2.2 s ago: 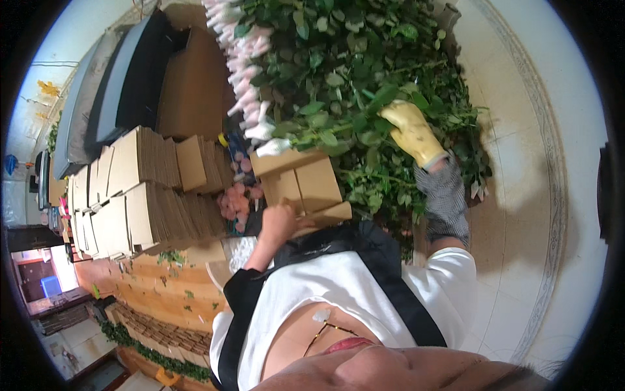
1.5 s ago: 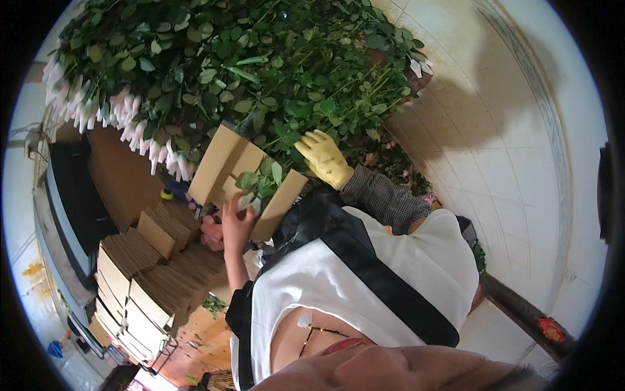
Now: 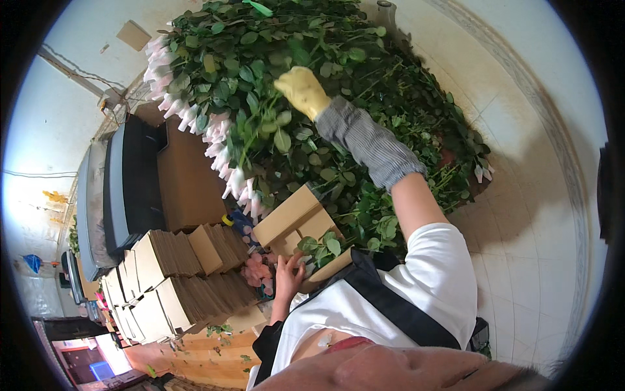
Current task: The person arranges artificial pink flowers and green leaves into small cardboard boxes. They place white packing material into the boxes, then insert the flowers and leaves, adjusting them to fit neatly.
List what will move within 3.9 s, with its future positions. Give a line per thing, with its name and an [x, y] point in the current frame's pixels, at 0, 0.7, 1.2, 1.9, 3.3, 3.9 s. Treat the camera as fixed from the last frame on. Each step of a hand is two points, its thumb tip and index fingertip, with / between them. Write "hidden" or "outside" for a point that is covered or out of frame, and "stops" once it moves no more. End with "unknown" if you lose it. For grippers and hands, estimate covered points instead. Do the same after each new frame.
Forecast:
pair of long-stemmed pink roses: [278, 101] [314, 189] [356, 226] [350, 227] stops
long-stemmed pink rose: hidden hidden hidden hidden [252, 56] [281, 139]
left hand: [302, 264]/[300, 253] [302, 263]/[299, 251] [302, 264]/[301, 254] [305, 262]/[301, 254] [305, 262]/[294, 246] [306, 256]/[293, 242]
right hand: [285, 86]/[283, 89] [329, 170]/[320, 159] [368, 218]/[362, 215] [409, 152]/[403, 134] [272, 51]/[265, 47] [296, 113]/[287, 113]

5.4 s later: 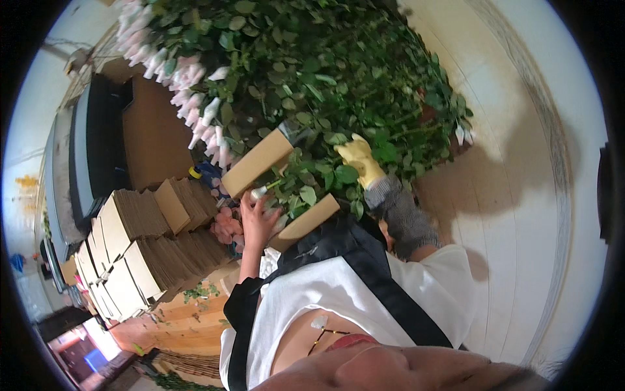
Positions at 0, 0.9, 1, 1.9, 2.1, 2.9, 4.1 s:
pair of long-stemmed pink roses: hidden hidden hidden hidden hidden [333, 184] [324, 196]
long-stemmed pink rose: hidden [247, 47] [245, 49] [272, 67] [276, 21] [310, 163] [305, 160]
white mesh bud sleeve: hidden hidden hidden hidden hidden [287, 220] [236, 231]
white mesh bud sleeve: hidden hidden hidden [219, 140] [227, 85] [255, 188] [259, 188]
left hand: [276, 211]/[265, 196] [280, 213]/[267, 199] [280, 214]/[267, 199] [280, 208]/[268, 195] [279, 208]/[267, 193] [286, 206]/[274, 194] [229, 242]/[233, 246]
right hand: [345, 155]/[341, 153] [260, 44]/[250, 40] [262, 47]/[250, 43] [269, 63]/[260, 57] [277, 19]/[271, 19] [335, 159]/[322, 154] [301, 211]/[303, 207]

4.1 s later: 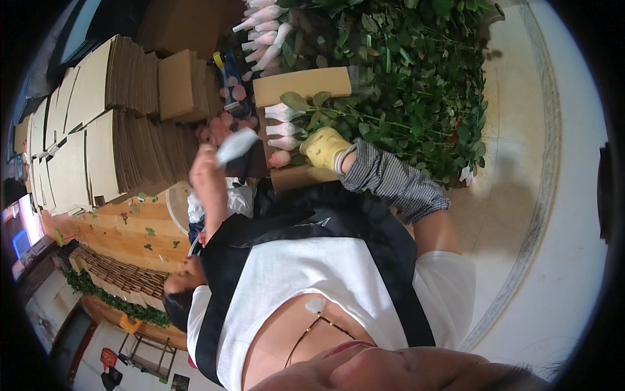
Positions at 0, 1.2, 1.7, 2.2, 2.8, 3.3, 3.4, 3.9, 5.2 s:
white mesh bud sleeve: [284, 143] [246, 144] hidden hidden hidden hidden hidden hidden hidden
white mesh bud sleeve: [282, 129] [282, 129] [244, 124] [261, 135] [251, 154] [265, 156] [268, 157] hidden hidden
white mesh bud sleeve: [281, 111] [281, 111] [281, 111] [281, 111] [267, 118] [290, 111] [291, 111] hidden hidden
left hand: [222, 156]/[225, 161] [237, 129]/[237, 137] [233, 119]/[235, 125] [272, 122]/[260, 118] [238, 124]/[240, 130] [286, 122]/[278, 117] [277, 123]/[272, 122] [205, 205]/[200, 204] [281, 161]/[278, 152]
right hand: [310, 156]/[312, 153] [306, 143]/[307, 138] [304, 129]/[305, 125] [305, 116]/[307, 117] [300, 112]/[304, 116] [300, 113]/[307, 116] [299, 111]/[303, 111] [301, 111]/[303, 104] [305, 150]/[302, 138]

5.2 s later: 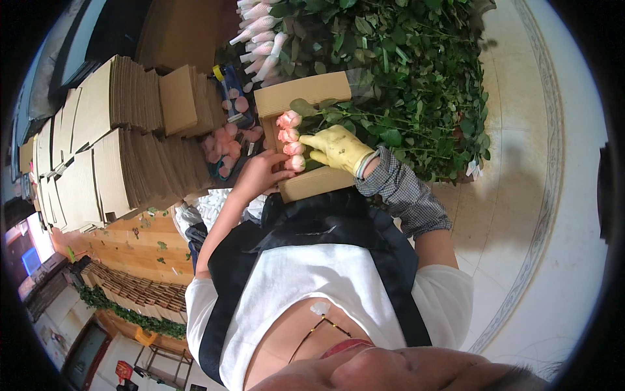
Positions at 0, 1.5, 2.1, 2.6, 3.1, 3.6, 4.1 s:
pair of long-stemmed pink roses: [337, 156] hidden hidden hidden hidden hidden [355, 159]
left hand: [288, 168]/[284, 159] [297, 167]/[293, 148] [273, 134]/[265, 129] [292, 135]/[281, 127] [295, 139]/[282, 129] [290, 143]/[279, 133] [267, 138]/[266, 145]
right hand: [311, 156]/[307, 145] [301, 143]/[303, 135] [301, 141]/[305, 132] [301, 142]/[307, 133] [306, 129]/[298, 114] [296, 137]/[288, 118] [301, 156]/[300, 144]

